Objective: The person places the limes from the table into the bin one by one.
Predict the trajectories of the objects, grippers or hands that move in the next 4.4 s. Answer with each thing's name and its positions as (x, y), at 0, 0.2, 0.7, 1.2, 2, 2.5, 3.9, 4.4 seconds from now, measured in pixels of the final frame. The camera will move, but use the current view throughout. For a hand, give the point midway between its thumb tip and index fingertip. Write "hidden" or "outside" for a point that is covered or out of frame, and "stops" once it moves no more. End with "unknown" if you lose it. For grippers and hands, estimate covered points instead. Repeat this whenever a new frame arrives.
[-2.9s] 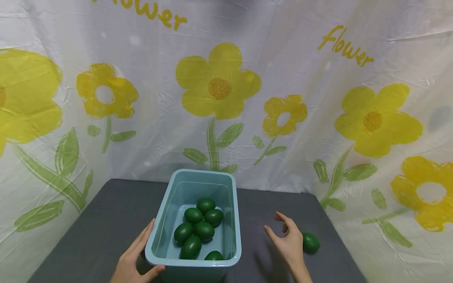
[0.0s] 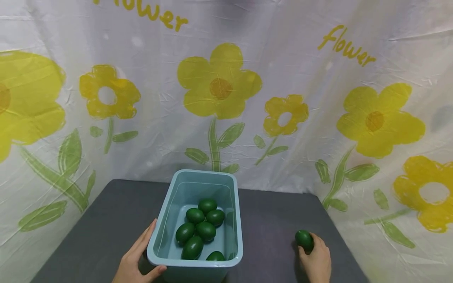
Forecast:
green lime: (304, 240) (302, 238) (293, 234) (279, 230) (265, 224) (260, 216) (226, 207) (209, 248)
right hand: (300, 239) (298, 238) (289, 234) (276, 229) (261, 223) (257, 214) (222, 205) (225, 205)

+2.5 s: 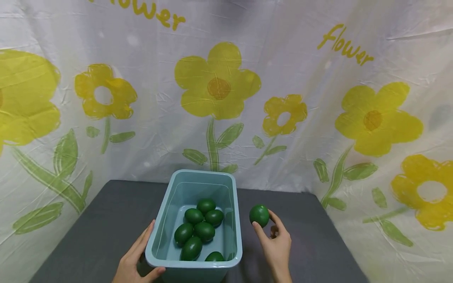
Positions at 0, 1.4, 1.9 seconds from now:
green lime: (259, 216) (225, 207) (208, 249)
right hand: (256, 215) (221, 206) (223, 205)

